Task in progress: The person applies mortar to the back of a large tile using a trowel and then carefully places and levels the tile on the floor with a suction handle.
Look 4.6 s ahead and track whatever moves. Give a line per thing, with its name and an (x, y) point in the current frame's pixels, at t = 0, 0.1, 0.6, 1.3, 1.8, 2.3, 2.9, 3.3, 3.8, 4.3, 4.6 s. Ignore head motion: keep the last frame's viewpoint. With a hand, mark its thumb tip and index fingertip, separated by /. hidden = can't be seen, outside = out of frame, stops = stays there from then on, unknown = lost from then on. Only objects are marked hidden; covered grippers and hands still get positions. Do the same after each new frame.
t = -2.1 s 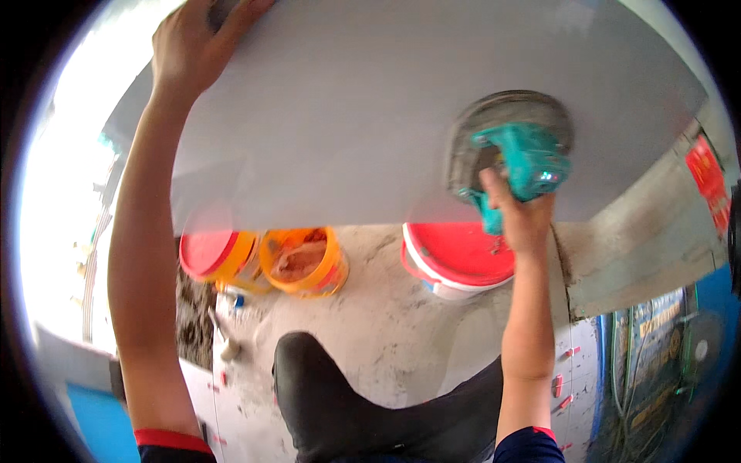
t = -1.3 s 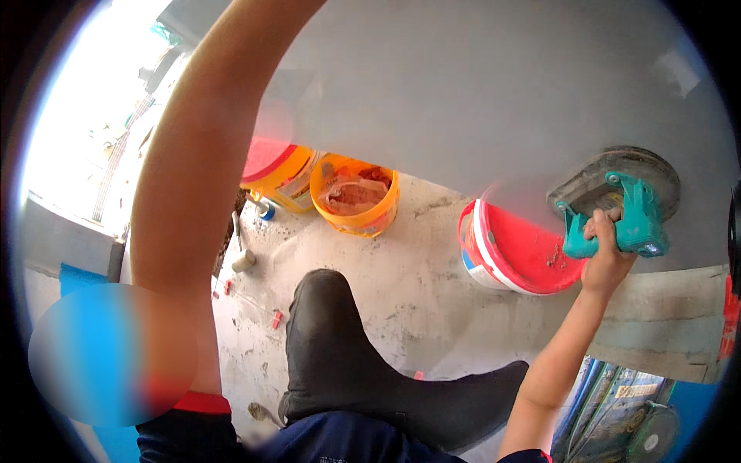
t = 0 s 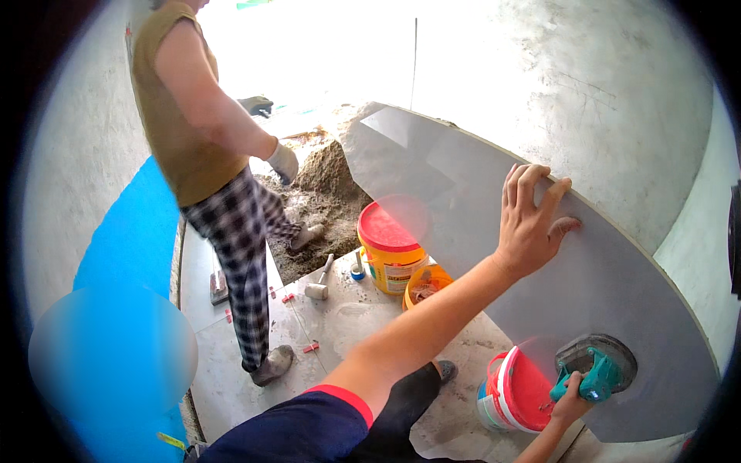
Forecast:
large grey tile: (509, 249) (509, 248) (530, 247) (462, 334) (455, 343) (474, 341) (502, 318) (556, 242) (610, 178) (603, 200) (598, 203)
teal suction handle: (594, 370) (595, 371) (595, 367) hidden hidden hidden hidden hidden (668, 181) (654, 208) (648, 216)
left hand: (579, 224)/(566, 185) (580, 223)/(563, 186) (458, 270)/(464, 282) (489, 301)/(498, 307) (495, 295)/(504, 304) (509, 290)/(516, 300) (532, 286)/(539, 298) (557, 236)/(567, 246) (578, 194)/(587, 213) (569, 213)/(570, 232) (573, 215)/(570, 235)
right hand: (579, 372)/(577, 378) (580, 373)/(578, 380) (578, 370)/(581, 373) (519, 409)/(528, 403) (534, 410)/(540, 407) (547, 400)/(553, 398) (586, 384)/(587, 388) (650, 298)/(649, 305) (664, 178)/(656, 177) (649, 203)/(649, 205) (645, 213)/(647, 215)

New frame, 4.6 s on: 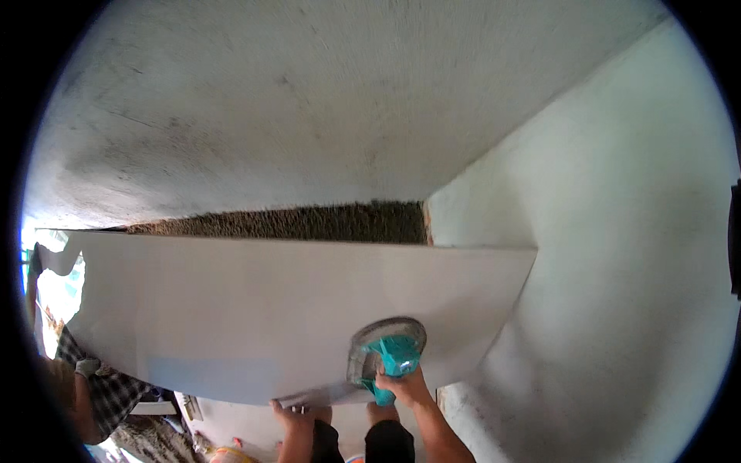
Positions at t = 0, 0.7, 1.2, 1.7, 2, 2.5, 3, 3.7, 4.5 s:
large grey tile: (278, 318) (290, 314) (282, 295) (292, 283) (290, 283) (300, 281) (289, 273) (274, 260) (304, 285)
teal suction handle: (389, 357) (363, 353) (354, 343) (363, 336) (360, 332) (366, 328) (372, 323) (378, 305) (365, 330)
left hand: (269, 400)/(285, 395) (268, 395)/(285, 398) (277, 390)/(294, 390) (288, 385)/(305, 385) (285, 379)/(304, 379) (295, 372)/(311, 372) (318, 393)/(323, 389) (323, 395)/(326, 388) (302, 393)/(303, 384)
right hand: (378, 382)/(384, 375) (357, 367)/(358, 367) (347, 345)/(349, 347) (356, 333)/(358, 333) (354, 322)/(357, 323) (361, 317)/(363, 319) (369, 311)/(372, 313) (404, 316)/(403, 321) (361, 325)/(364, 327)

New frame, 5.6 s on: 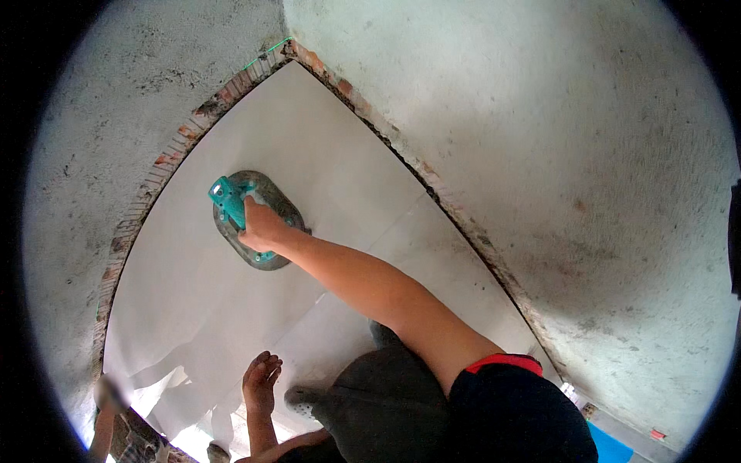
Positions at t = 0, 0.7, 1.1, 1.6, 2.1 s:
large grey tile: (237, 255) (223, 264) stops
left hand: (260, 365)/(267, 354) (227, 358)/(232, 350) (239, 355)/(244, 346) (238, 359)/(243, 351) (262, 386)/(267, 385)
right hand: (245, 233)/(252, 201) (409, 218)/(418, 212) (407, 217)/(413, 213) (410, 212)/(418, 210) (329, 214)/(335, 207)

